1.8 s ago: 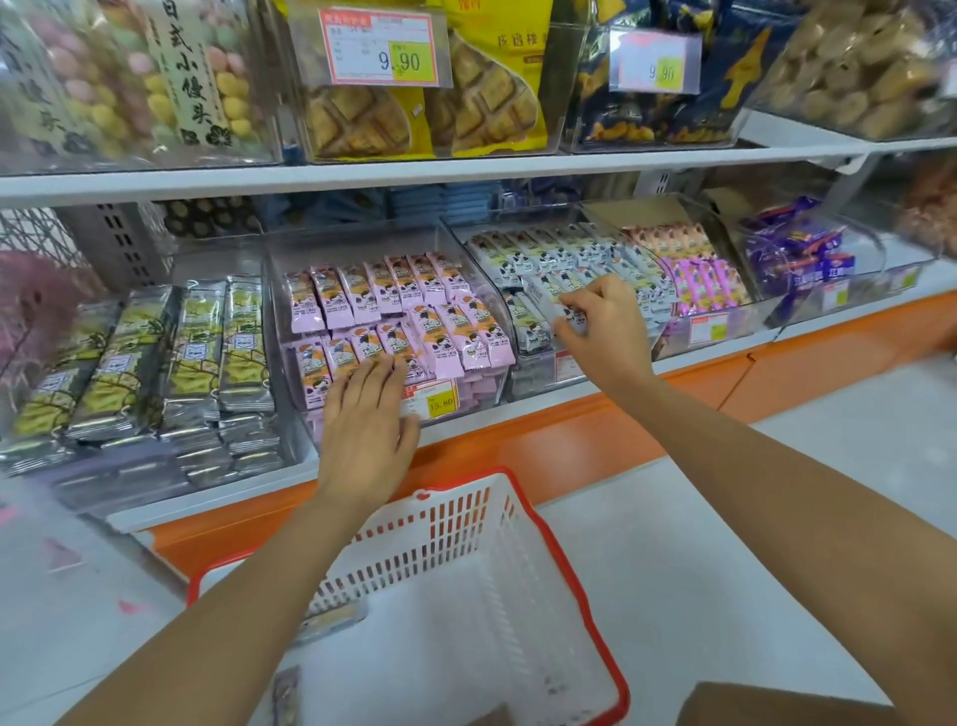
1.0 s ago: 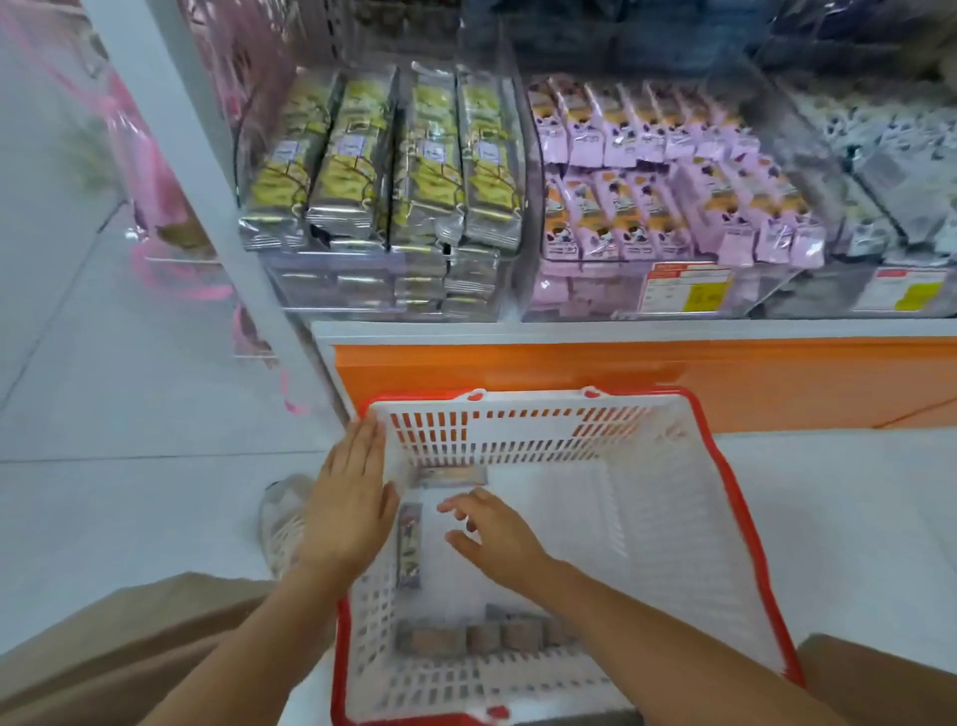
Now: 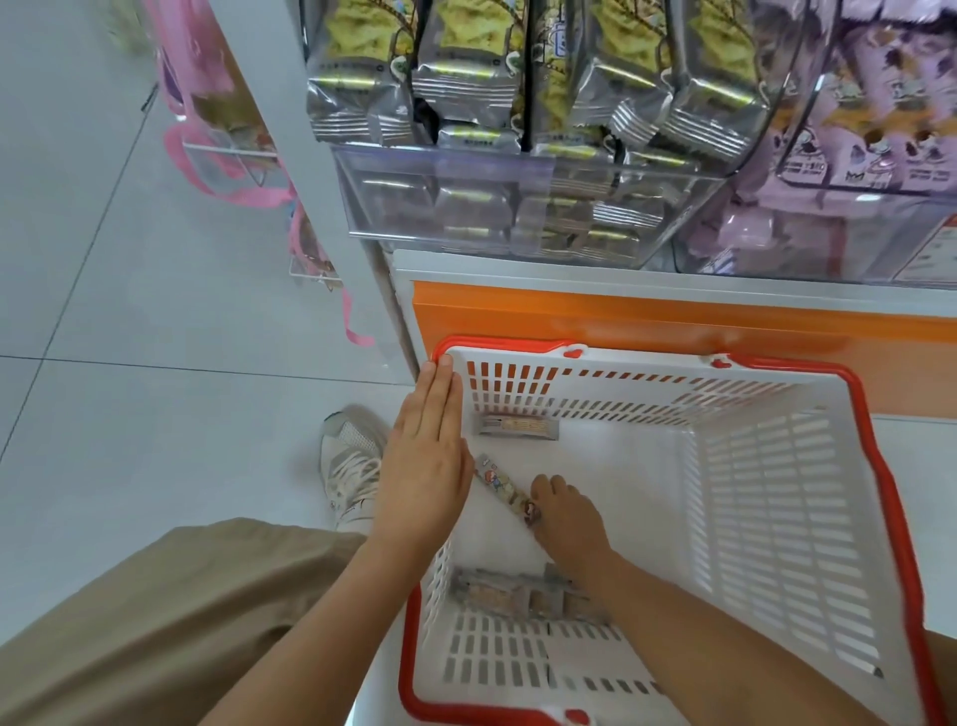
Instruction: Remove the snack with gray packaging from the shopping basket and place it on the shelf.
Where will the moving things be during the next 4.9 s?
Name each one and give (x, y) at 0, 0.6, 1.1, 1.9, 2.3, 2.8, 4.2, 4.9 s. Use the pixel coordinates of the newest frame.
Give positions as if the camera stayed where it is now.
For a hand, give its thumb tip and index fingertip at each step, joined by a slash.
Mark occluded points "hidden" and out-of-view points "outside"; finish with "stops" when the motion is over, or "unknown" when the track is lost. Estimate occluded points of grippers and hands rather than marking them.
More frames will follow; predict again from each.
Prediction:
gray snack packet: (507, 489) (516, 480) (742, 456) outside outside stops
gray snack packet: (517, 427) (517, 427) (517, 427) (517, 427) (517, 427) (517, 427) (571, 459) (928, 425)
left hand: (453, 439)/(448, 372) (448, 435)/(446, 372) (554, 429)/(580, 364) (840, 291)/(924, 134) (817, 314)/(891, 165) (497, 432)/(492, 367) (466, 435)/(455, 372) (892, 424)/(898, 406)
right hand: (536, 562)/(538, 516) (542, 506)/(522, 479) (765, 505)/(771, 454) outside outside (630, 467)/(621, 425) (575, 445)/(582, 437) (921, 493)/outside

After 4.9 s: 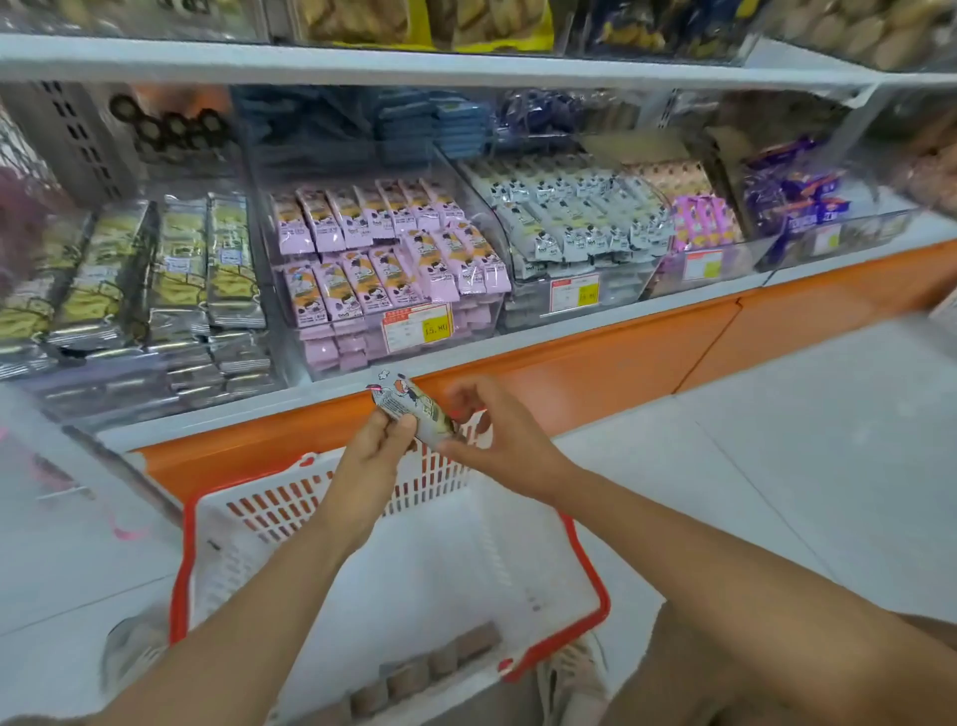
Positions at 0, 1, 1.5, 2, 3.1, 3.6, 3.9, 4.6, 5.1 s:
gray snack packet: (414, 409) (639, 157) (618, 166) stops
gray snack packet: (380, 694) (380, 694) (380, 694) (380, 694) (380, 694) (336, 722) (340, 697) (394, 482) (460, 398)
left hand: (412, 415)/(427, 406) (529, 227)/(503, 184) (529, 228)/(505, 185) (495, 259)/(493, 227) (235, 550)/(204, 496) (233, 548)/(200, 496) (235, 549)/(198, 496) (381, 494)/(387, 469) (460, 415)/(465, 391)
right hand: (437, 443)/(445, 399) (643, 167)/(653, 154) (614, 174)/(622, 155) (591, 189)/(581, 184) (337, 655)/(337, 638) (350, 689)/(358, 689) (355, 663)/(356, 673) (408, 449)/(407, 428) (485, 441)/(496, 411)

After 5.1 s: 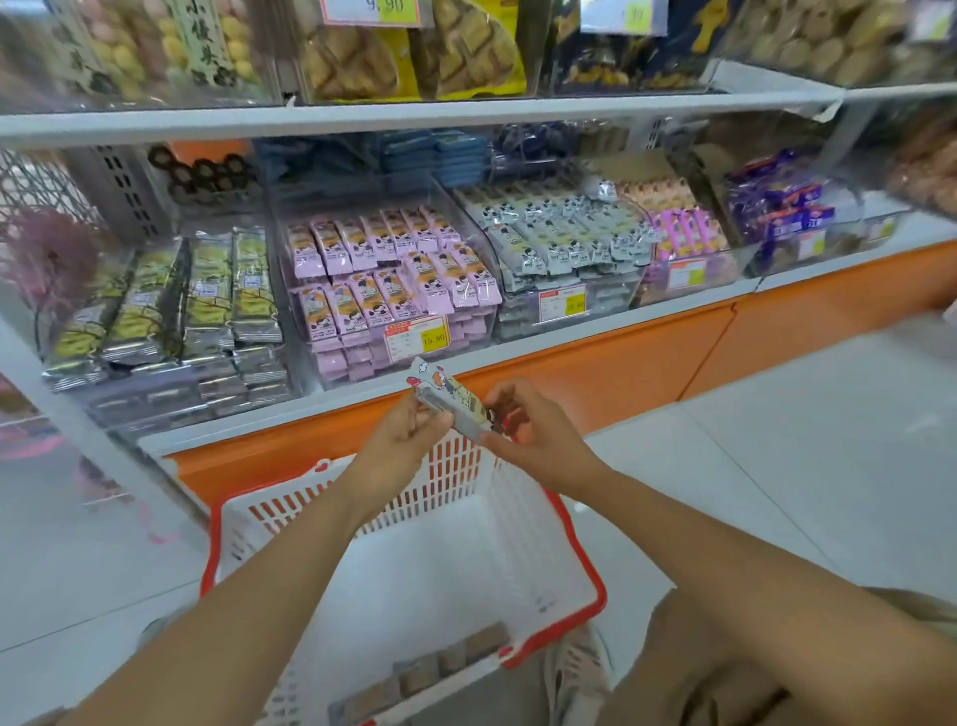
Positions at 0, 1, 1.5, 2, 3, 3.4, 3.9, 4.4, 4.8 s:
gray snack packet: (455, 400) (574, 184) stops
gray snack packet: (450, 659) (450, 659) (450, 659) (450, 659) (421, 658) (416, 505) (440, 396) (545, 244) (573, 180)
left hand: (453, 413)/(459, 393) (454, 291)/(452, 263) (427, 328)/(430, 293) (306, 509)/(308, 469) (291, 544)/(291, 487) (405, 515)/(407, 485) (436, 416)/(446, 394) (458, 300)/(465, 275) (445, 314)/(436, 281)
right hand: (477, 437)/(486, 409) (578, 189)/(585, 181) (518, 235)/(515, 239) (387, 538)/(388, 524) (423, 640)/(425, 632) (420, 485)/(424, 488) (459, 443)/(463, 408) (563, 262)/(574, 241) (569, 182)/(581, 174)

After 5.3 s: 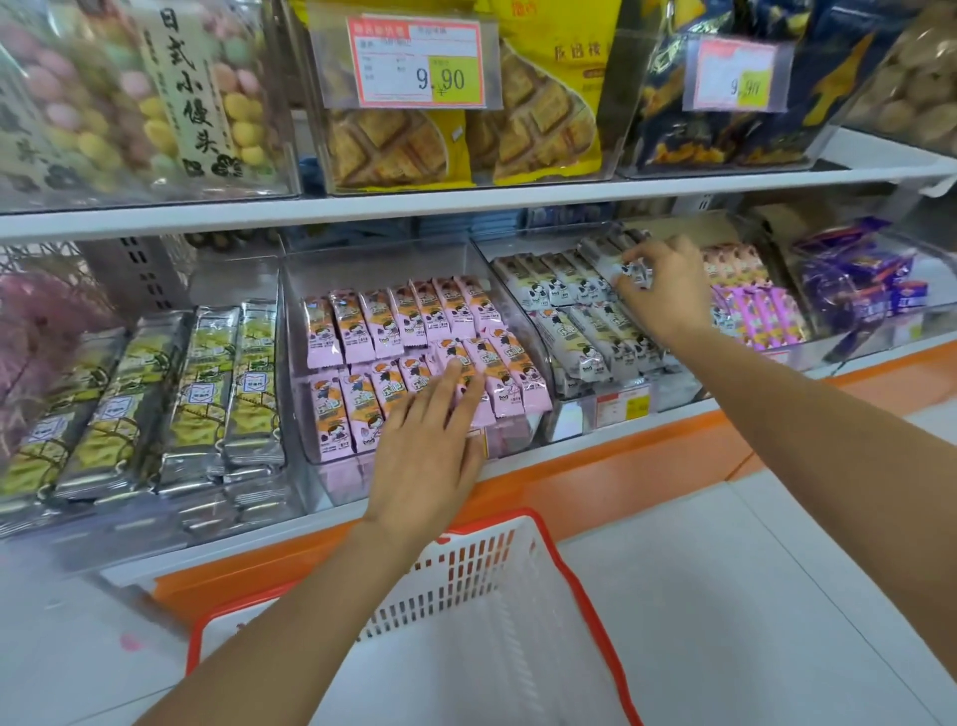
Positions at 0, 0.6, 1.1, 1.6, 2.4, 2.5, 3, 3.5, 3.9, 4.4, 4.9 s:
gray snack packet: outside outside outside outside (440, 556) (449, 533) (602, 319) (590, 274) stops
left hand: (475, 433)/(472, 383) (355, 604)/(364, 547) (291, 670)/(291, 586) (296, 663)/(293, 584) (443, 578)/(449, 556) (455, 557)/(461, 531) (454, 459)/(454, 402) (435, 471)/(434, 414) (406, 505)/(415, 437) (287, 678)/(298, 599) (254, 674)/(269, 594)
right hand: (616, 274)/(627, 260) (447, 600)/(441, 587) outside outside (463, 586)/(480, 517) (473, 598)/(489, 543) (622, 356)/(633, 337) (597, 288)/(611, 272) (538, 354)/(540, 340) (380, 720)/(380, 684) outside

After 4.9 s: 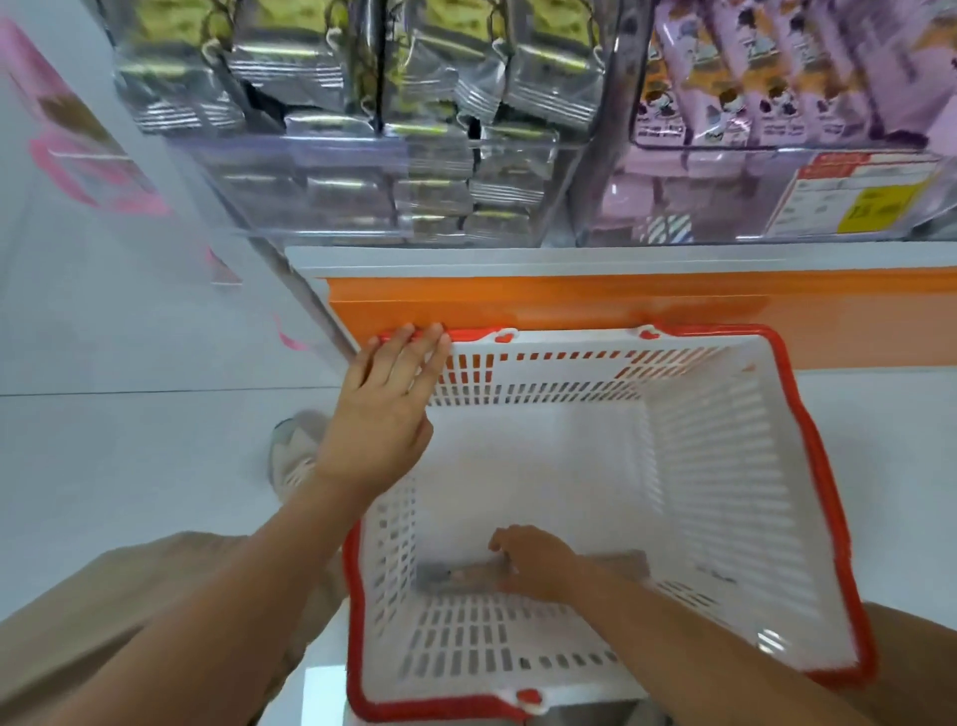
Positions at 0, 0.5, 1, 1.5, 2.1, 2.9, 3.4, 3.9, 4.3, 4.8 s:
gray snack packet: (461, 575) (469, 553) (596, 405) (941, 277) outside outside stops
gray snack packet: (616, 567) (616, 567) (616, 567) (616, 567) (616, 567) (616, 567) (599, 568) (606, 534) (686, 459) (846, 375)
left hand: (417, 409)/(439, 337) (411, 409)/(435, 337) (600, 431)/(588, 382) (940, 297)/(938, 238) (801, 226)/(805, 109) (551, 409)/(578, 333) (507, 408)/(532, 336) (513, 410)/(533, 338) (657, 479)/(659, 428) (814, 401)/(818, 375)
right hand: (498, 571)/(491, 538) (490, 550)/(497, 537) (614, 383)/(624, 376) (934, 380)/outside outside (685, 448)/(681, 424) (605, 564)/(613, 546) (622, 532)/(625, 529) (697, 438)/(689, 438) (825, 480)/(851, 409)

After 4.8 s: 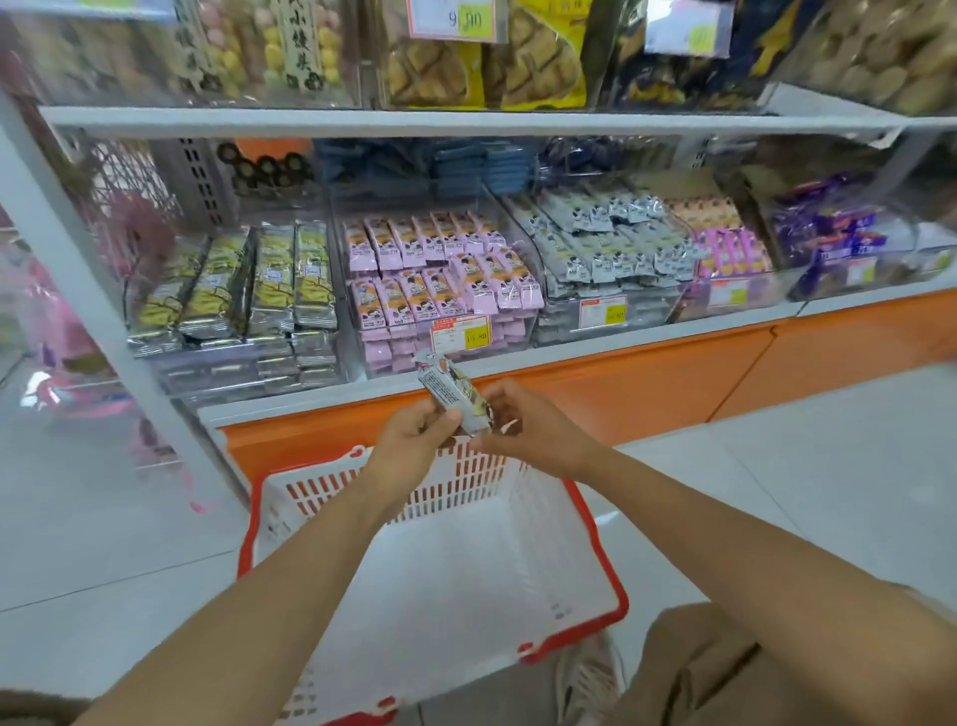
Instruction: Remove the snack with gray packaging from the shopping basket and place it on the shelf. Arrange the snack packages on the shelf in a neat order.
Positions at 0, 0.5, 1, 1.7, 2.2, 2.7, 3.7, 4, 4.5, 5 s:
gray snack packet: (453, 394) (525, 323) (562, 197) (568, 194) (561, 204) (562, 193) hidden hidden hidden hidden
left hand: (456, 411)/(468, 403) (478, 357)/(489, 345) (489, 303)/(502, 268) (569, 226)/(548, 209) (562, 232)/(549, 191) (582, 216)/(567, 180) (584, 221)/(584, 190) (582, 216)/(584, 182) (586, 218)/(583, 185) (587, 214)/(575, 184)
right hand: (470, 444)/(477, 412) (541, 341)/(551, 315) (568, 211)/(578, 201) (606, 211)/(598, 191) (580, 220)/(568, 194) (610, 210)/(598, 177) (613, 219)/(606, 187) (634, 213)/(625, 176) (630, 212)/(618, 188) (621, 206)/(609, 170)

